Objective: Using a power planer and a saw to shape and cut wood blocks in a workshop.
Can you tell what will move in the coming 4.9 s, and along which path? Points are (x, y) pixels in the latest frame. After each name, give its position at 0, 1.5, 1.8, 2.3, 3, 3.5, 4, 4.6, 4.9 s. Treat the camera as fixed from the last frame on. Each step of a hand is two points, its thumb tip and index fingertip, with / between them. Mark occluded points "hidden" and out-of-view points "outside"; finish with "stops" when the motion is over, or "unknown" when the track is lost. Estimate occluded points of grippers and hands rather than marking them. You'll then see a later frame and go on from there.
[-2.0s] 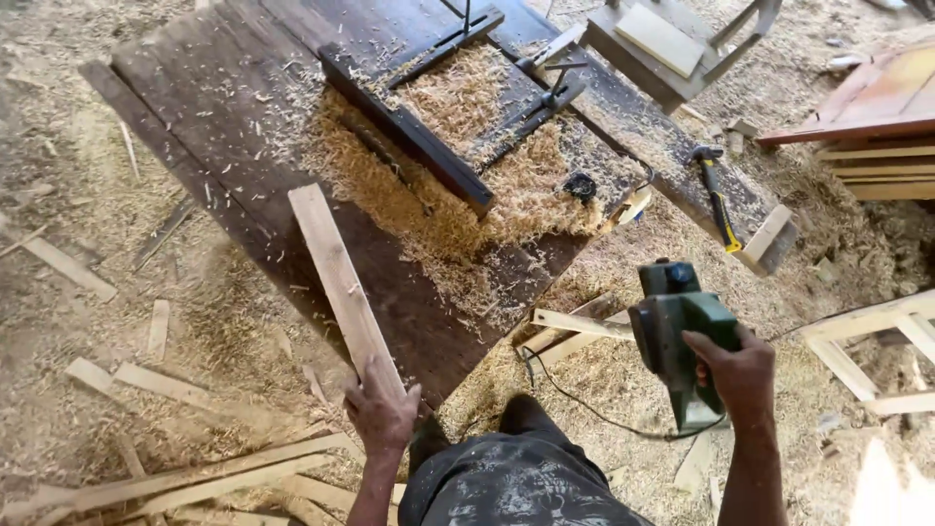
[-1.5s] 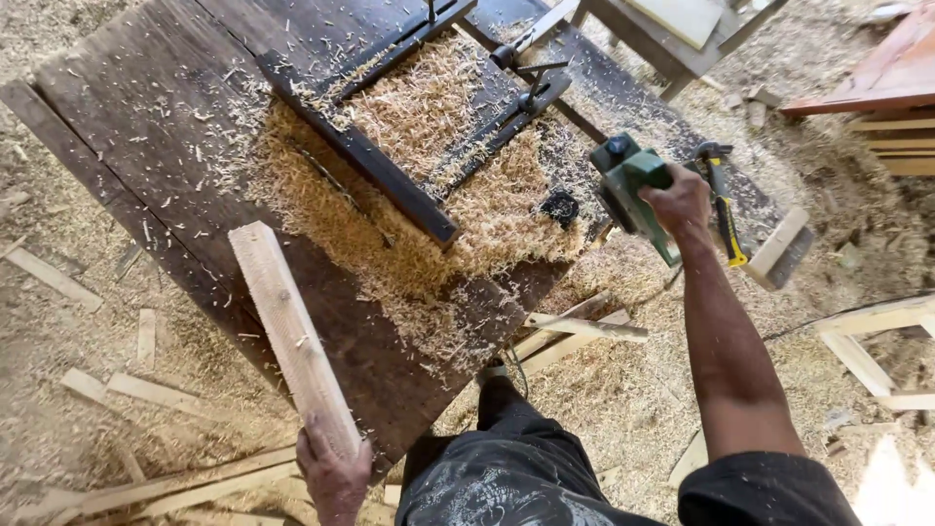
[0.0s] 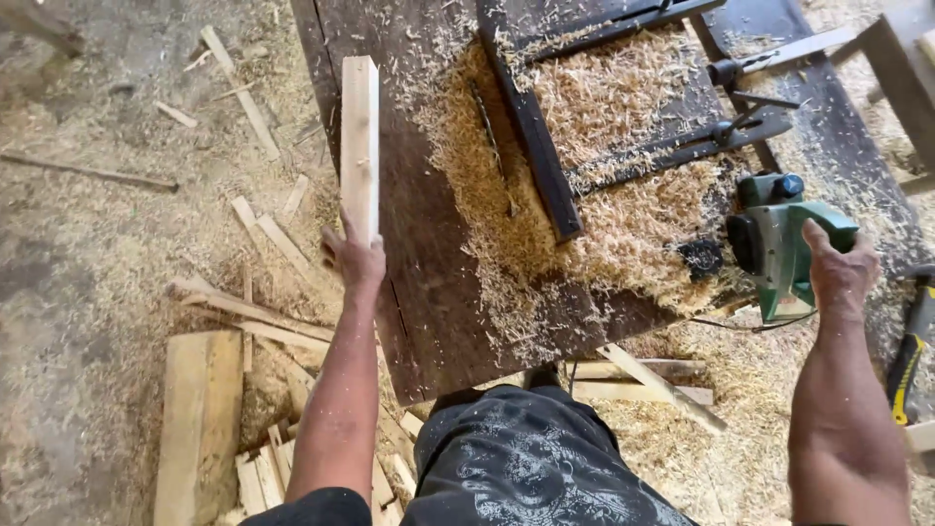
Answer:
pale wood block: (359, 153) (368, 180) stops
green power planer: (789, 245) (756, 313) stops
metal try square: hidden hidden hidden hidden (525, 288) (361, 318) (423, 272) (474, 307) (400, 320)
metal T-handle clamp screw: (748, 113) (748, 113) (748, 113) (748, 113) (748, 113) (748, 113) (748, 113) (748, 113) (782, 189)
left hand: (379, 249)/(342, 205) (458, 305)/(440, 274) (463, 330)/(443, 299) (460, 343)/(440, 310) (516, 334)/(502, 314) (370, 357)/(358, 341) (419, 325)/(409, 299) (477, 365)/(458, 331) (430, 369)/(418, 361)
right hand: (808, 228)/(825, 233) (747, 340)/(750, 328) (707, 313)/(705, 329) (747, 321)/(753, 319) (560, 237)/(550, 254) (430, 152)/(442, 125) (582, 395)/(601, 364) (676, 304)/(704, 284) (788, 183)/(767, 182)

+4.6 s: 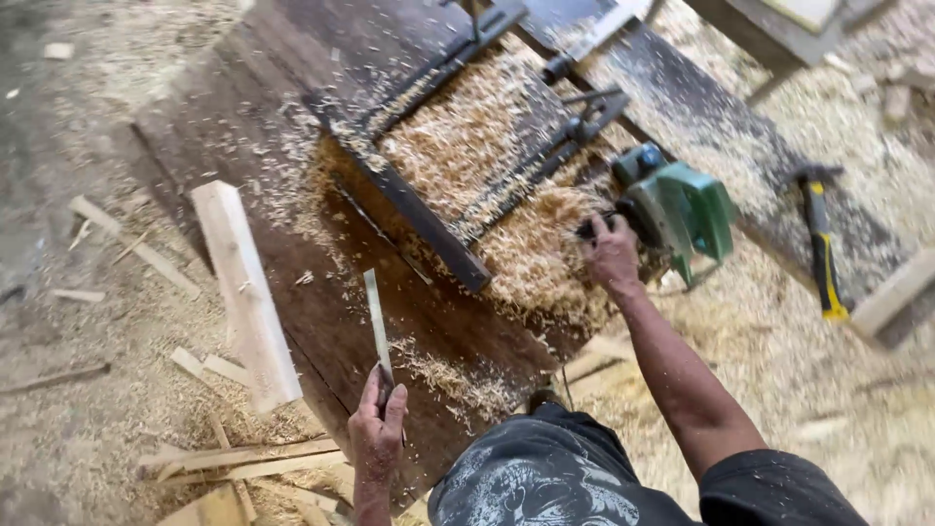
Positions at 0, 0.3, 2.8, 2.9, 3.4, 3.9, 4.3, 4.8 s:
metal try square: (380, 336) (325, 377) (310, 232) (307, 223) (308, 216) (337, 234) (394, 230) (399, 226)
dark saw fence with slotted arms: (402, 197) (402, 197) (402, 197) (402, 197) (419, 188) (420, 179) (409, 169) (405, 174)
left hand: (401, 388)/(379, 363) (368, 409)/(362, 405) (323, 245)/(299, 237) (322, 239)/(297, 230) (319, 227)/(300, 221) (354, 243)/(354, 233) (388, 242)/(392, 227) (396, 234)/(394, 219)
right hand: (579, 240)/(593, 210) (618, 84)/(608, 90) unknown

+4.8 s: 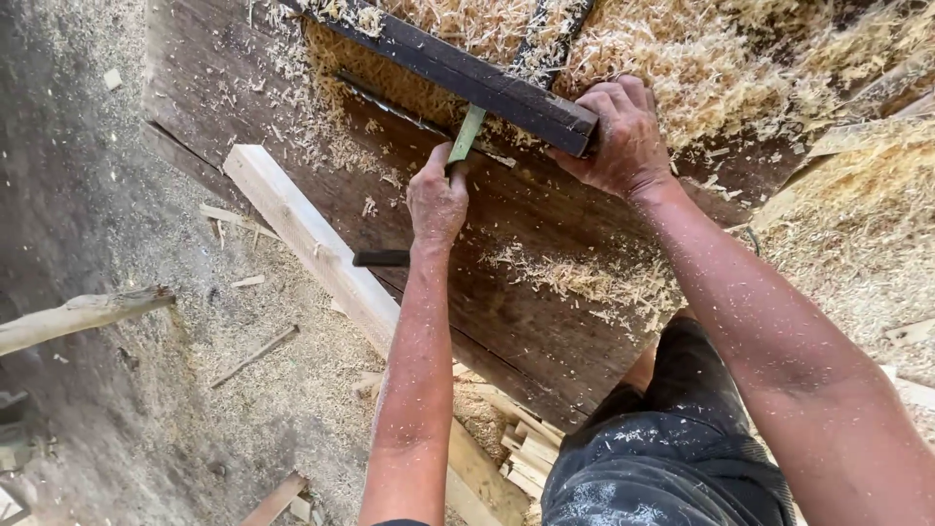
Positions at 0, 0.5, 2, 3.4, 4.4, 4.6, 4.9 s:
metal try square: (460, 149) (462, 147) (467, 152) (487, 151) (481, 221) (483, 225) (473, 237)
dark saw fence with slotted arms: (438, 70) (443, 73) (438, 67) (441, 47) (438, 46) (450, 48) (435, 51)
left hand: (460, 163)/(451, 142) (459, 159)/(455, 144) (466, 160)/(459, 146) (493, 169)/(493, 153) (515, 175)/(520, 154) (520, 176)/(525, 155) (506, 178)/(514, 168)
right hand: (556, 148)/(580, 100) (560, 152)/(573, 103) (557, 156)/(564, 96) (574, 164)/(587, 93) (589, 134)/(580, 88) (597, 139)/(587, 92) (592, 143)/(590, 97)

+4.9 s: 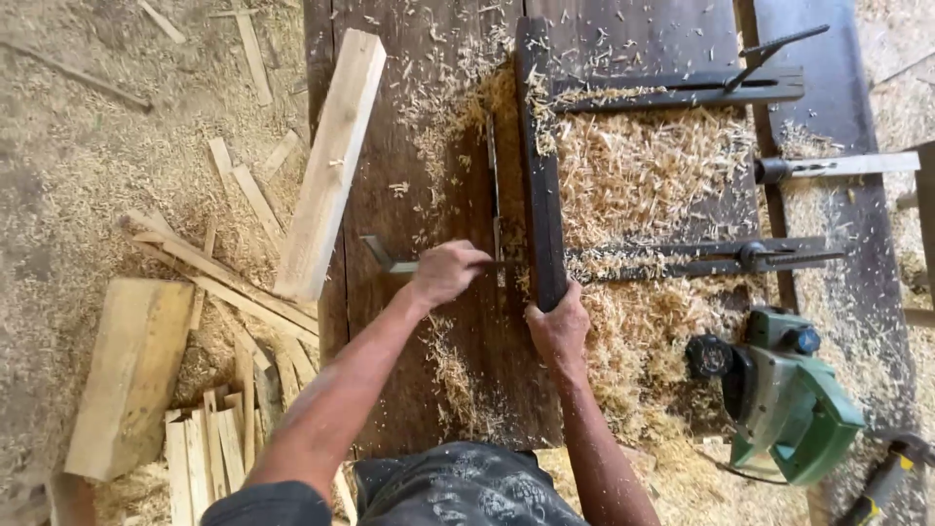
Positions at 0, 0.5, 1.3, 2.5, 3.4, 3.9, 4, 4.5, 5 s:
metal try square: (424, 266) (389, 121) (402, 130) (476, 331) (475, 334) (473, 351) stops
dark saw fence with slotted arms: (541, 164) (525, 158) (531, 150) (539, 159) (537, 152) (548, 151) (545, 144) (536, 148) (535, 148)
metal T-handle clamp screw: (789, 259) (789, 259) (789, 259) (789, 259) (789, 259) (789, 259) (789, 259) (789, 259) (780, 203)
left hand: (475, 256)/(484, 256) (454, 97)/(463, 85) (444, 106)/(470, 90) (484, 334)/(483, 313) (484, 345)/(486, 319) (550, 251)/(539, 226) (584, 206)/(555, 157) (584, 197)/(546, 144) (579, 193)/(547, 137)
right hand: (540, 303)/(564, 282) (532, 293)/(557, 271) (535, 288)/(563, 263) (539, 291)/(570, 266) (537, 288)/(573, 259) (546, 282)/(574, 262) (541, 277)/(571, 258) (784, 219)/(792, 195) (795, 178)/(823, 172)

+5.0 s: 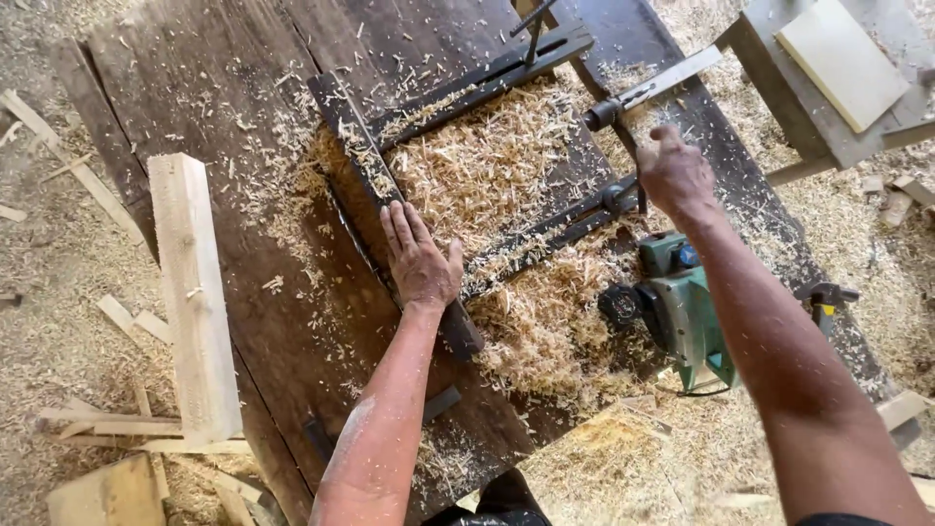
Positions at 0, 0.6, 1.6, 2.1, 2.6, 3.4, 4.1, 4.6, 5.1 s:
pale wood block: (194, 298) (194, 298) (194, 298) (194, 298) (194, 298) (194, 298) (194, 298) (194, 298) (252, 254)
metal try square: (434, 406) (434, 406) (434, 406) (434, 406) (434, 406) (434, 406) (434, 406) (395, 442) (481, 358)
dark saw fence with slotted arms: (394, 216) (380, 206) (375, 196) (357, 194) (358, 194) (355, 181) (370, 185) (408, 277) (408, 277)
metal T-handle clamp screw: (637, 181) (629, 162) (624, 172) stops
metal T-handle clamp screw: (535, 26) (535, 26) (535, 26) (533, 14) (531, 3) (525, 2) (531, 48) stops
left hand: (455, 240)/(401, 202) (446, 232)/(392, 197) (446, 236)/(398, 202) (455, 224)/(417, 189) (454, 223)/(411, 191) (445, 221)/(408, 190) (443, 223)/(405, 190) (462, 255)/(420, 221) (302, 338)/(210, 323)
right hand: (641, 153)/(664, 137) (628, 138)/(651, 127) (555, 68)/(566, 16) unknown

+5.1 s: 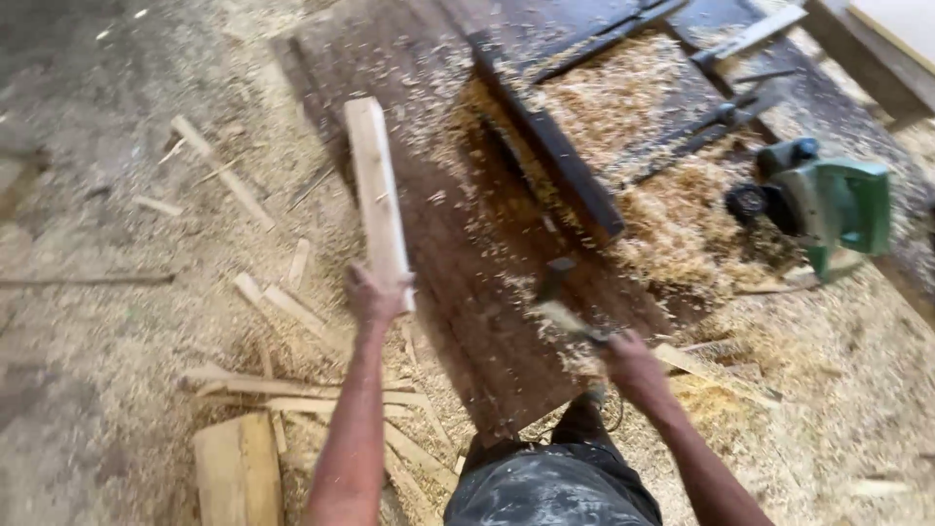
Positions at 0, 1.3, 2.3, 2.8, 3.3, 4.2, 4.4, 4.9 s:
pale wood block: (378, 205) (461, 327) (431, 333) (438, 338) (517, 392) (665, 393) (657, 388) (646, 373)
metal try square: (562, 314) (647, 249) stops
left hand: (414, 276)/(344, 258) (507, 425)/(457, 399) (500, 402)/(430, 390) (509, 413)/(446, 397) (510, 398)/(478, 379) (650, 392)/(627, 355) (650, 394)/(622, 357) (637, 375)/(607, 341)
right hand: (596, 347)/(602, 347) (730, 447)/(725, 445) (758, 257)/(748, 246) (730, 371)/(728, 364) (571, 493)/(589, 458) (709, 517)/(732, 487) (709, 511)/(733, 475) (699, 495)/(722, 459)

